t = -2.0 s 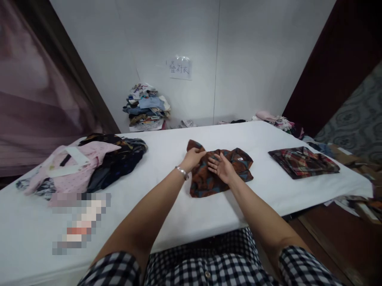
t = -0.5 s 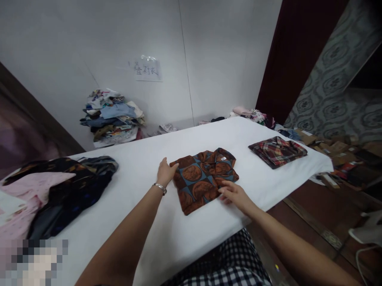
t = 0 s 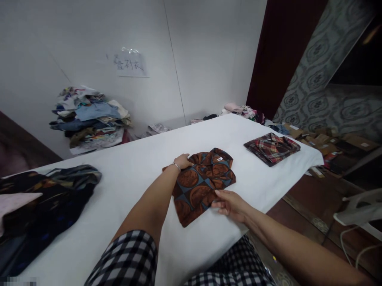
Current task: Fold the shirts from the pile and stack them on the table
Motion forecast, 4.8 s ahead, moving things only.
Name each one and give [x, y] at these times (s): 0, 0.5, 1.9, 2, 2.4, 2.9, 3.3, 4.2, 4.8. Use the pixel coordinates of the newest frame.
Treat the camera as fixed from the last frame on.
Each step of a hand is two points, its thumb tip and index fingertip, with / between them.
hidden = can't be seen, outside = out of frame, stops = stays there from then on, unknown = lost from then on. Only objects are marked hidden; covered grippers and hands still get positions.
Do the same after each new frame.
brown and blue patterned shirt: [202, 183] [199, 182] [184, 150] [186, 172] [189, 203] [189, 202] [186, 206] [186, 208] [184, 192]
left hand: [193, 166]/[191, 158] [193, 161]/[189, 160] [156, 154]/[157, 152] [157, 187]/[159, 181] [162, 239]/[165, 229] [163, 199]/[163, 201] [157, 211]/[159, 206] [153, 218]/[156, 217] [157, 195]/[154, 195]
right hand: [213, 190]/[215, 194] [212, 194]/[218, 196] [214, 164]/[216, 168] [216, 184]/[215, 186] [222, 215]/[215, 212] [203, 182]/[205, 178] [202, 186]/[199, 186] [201, 190]/[198, 194] [198, 177]/[196, 172]

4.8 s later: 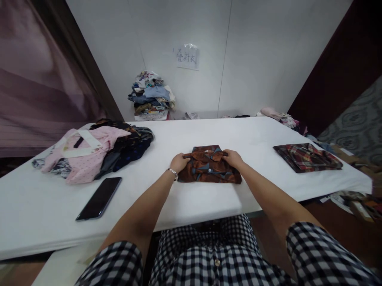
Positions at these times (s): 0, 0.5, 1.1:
left hand: [190, 161]/[188, 161] [198, 176]/[202, 170] [200, 185]/[205, 175]
right hand: [224, 159]/[222, 155] [212, 180]/[207, 170] [213, 186]/[209, 180]

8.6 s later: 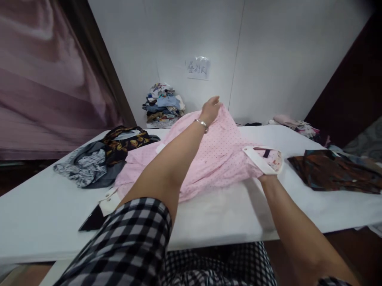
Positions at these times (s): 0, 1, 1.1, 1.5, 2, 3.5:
pink dotted shirt with white collar: [209, 157] [218, 173] [217, 176] [214, 177] [207, 177] [216, 174]
left hand: [218, 106]/[219, 101] [209, 185]/[205, 188] [197, 167]/[195, 165] [192, 159]/[191, 159] unknown

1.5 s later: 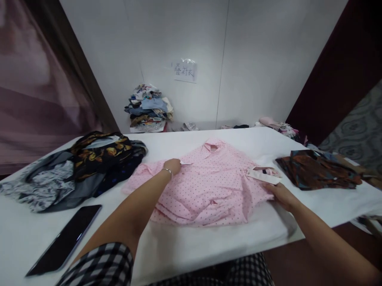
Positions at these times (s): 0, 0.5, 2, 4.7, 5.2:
pink dotted shirt with white collar: [206, 184] [198, 185] [208, 182] [207, 179] [195, 179]
right hand: [262, 184]/[261, 177] [257, 170]/[257, 164] [267, 198]/[274, 182] unknown

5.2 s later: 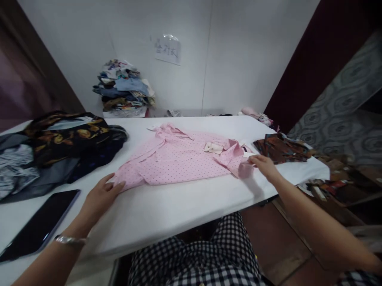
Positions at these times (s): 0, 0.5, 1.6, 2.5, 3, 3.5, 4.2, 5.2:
pink dotted shirt with white collar: [182, 159] [182, 158] [181, 156] [191, 162] [192, 161] [193, 162] [197, 161] [192, 159]
left hand: [124, 181]/[115, 174] [120, 172]/[115, 164] unknown
right hand: [248, 158]/[247, 160] [238, 168]/[237, 170] [256, 153]/[253, 154] [253, 154]/[257, 158] [253, 155]/[256, 161] [254, 160]/[256, 160] [257, 151]/[256, 151] [232, 124]/[228, 124]

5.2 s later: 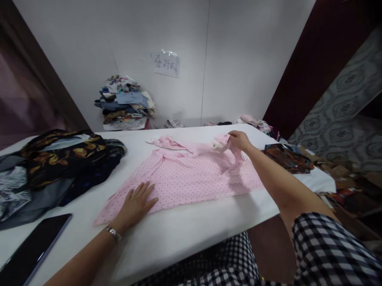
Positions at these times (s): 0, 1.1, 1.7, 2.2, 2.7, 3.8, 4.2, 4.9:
left hand: [155, 198]/[154, 186] [202, 126]/[201, 121] [186, 110]/[185, 94] [132, 196]/[132, 192] [127, 199]/[123, 197] [150, 198]/[148, 187] stops
right hand: [231, 138]/[226, 137] [251, 171]/[252, 161] [228, 175]/[226, 170] [236, 167]/[232, 170] [240, 186]/[242, 184] [226, 187]/[227, 176] [237, 187]/[237, 178] [212, 151]/[211, 150]

